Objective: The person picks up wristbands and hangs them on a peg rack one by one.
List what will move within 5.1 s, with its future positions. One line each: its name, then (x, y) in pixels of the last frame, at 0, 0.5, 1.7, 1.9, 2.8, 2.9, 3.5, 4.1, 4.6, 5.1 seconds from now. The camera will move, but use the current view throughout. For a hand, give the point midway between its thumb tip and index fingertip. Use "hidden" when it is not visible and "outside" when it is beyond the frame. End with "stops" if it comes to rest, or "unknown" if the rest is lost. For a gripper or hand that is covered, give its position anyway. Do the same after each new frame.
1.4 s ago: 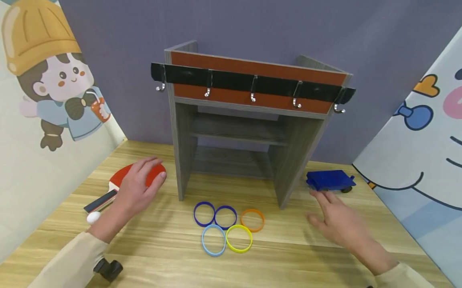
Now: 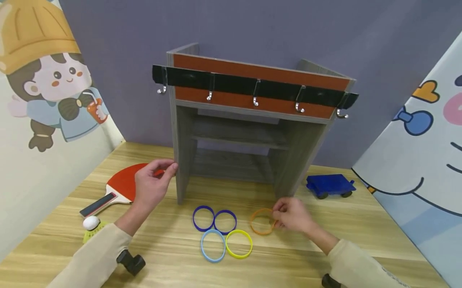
orange wristband: (263, 222) (262, 194) (197, 133) (188, 122) (158, 111) (157, 112) (156, 119) stops
yellow wristband: (239, 244) (239, 244) (239, 244) (239, 244) (239, 244) (239, 244) (239, 244) (239, 244) (239, 244) (231, 255)
left hand: (176, 166) (175, 166) (175, 166) (176, 166) (168, 170) stops
right hand: (275, 216) (279, 197) (219, 137) (209, 129) (182, 121) (182, 122) (189, 138) (226, 216) (246, 246) (244, 249)

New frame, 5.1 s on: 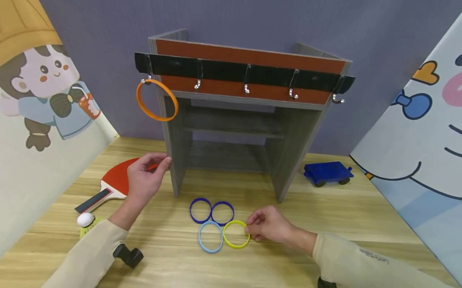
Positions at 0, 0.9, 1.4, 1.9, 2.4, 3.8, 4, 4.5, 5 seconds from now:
yellow wristband: (236, 234) (238, 238) (240, 237) (246, 238) (253, 229) (251, 157) (243, 144) (215, 112) (205, 95)
right hand: (248, 231) (248, 231) (252, 233) (260, 235) (271, 226) (273, 162) (265, 153) (239, 125) (230, 111)

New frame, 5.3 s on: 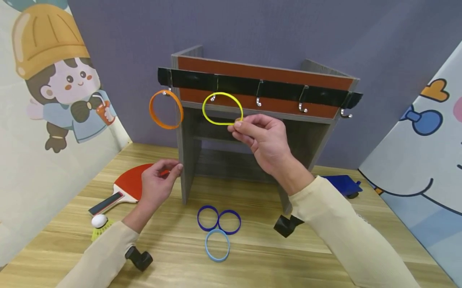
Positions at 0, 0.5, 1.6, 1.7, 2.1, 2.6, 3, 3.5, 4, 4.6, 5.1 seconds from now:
right hand: (241, 122) (236, 127) (247, 196) (248, 201) (251, 218) (252, 233) (250, 234) (244, 225) (240, 222) stops

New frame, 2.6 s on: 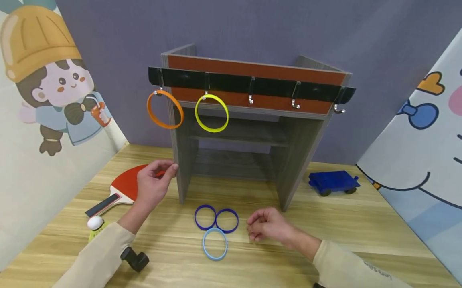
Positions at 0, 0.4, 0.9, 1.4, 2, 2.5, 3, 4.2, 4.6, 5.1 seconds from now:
dark blue wristband: (227, 221) (227, 221) (227, 221) (227, 221) (228, 222) (229, 221) (235, 225) (251, 194) (250, 178) (254, 150)
right hand: (250, 231) (248, 232) (242, 224) (238, 220) (238, 221) (240, 220) (248, 225) (268, 205) (269, 191) (271, 166)

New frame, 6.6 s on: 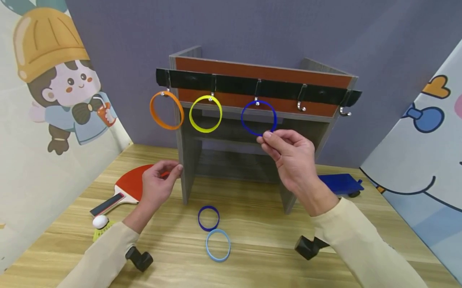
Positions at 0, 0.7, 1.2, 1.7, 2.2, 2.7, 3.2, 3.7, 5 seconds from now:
light blue wristband: (218, 245) (218, 245) (218, 245) (218, 245) (218, 245) (218, 245) (226, 250) (241, 239) (300, 124)
right hand: (272, 133) (262, 165) (255, 207) (239, 235) (233, 242) (229, 245) (240, 245) (257, 236) (317, 139)

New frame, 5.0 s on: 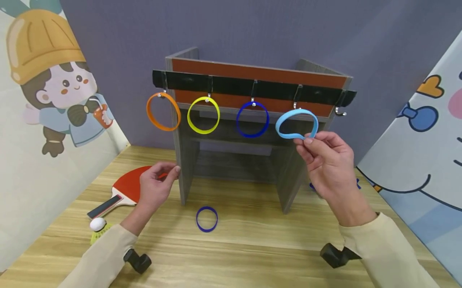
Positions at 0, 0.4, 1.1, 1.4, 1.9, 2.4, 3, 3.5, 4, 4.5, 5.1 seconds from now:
dark blue wristband: (206, 219) (206, 219) (206, 219) (206, 219) (206, 219) (206, 219) (206, 219) (207, 219) (208, 220) (220, 225) (243, 212)
right hand: (313, 139) (310, 131) (301, 136) (293, 141) (270, 170) (237, 210) (220, 220) (217, 220) (219, 220) (233, 224) (262, 214)

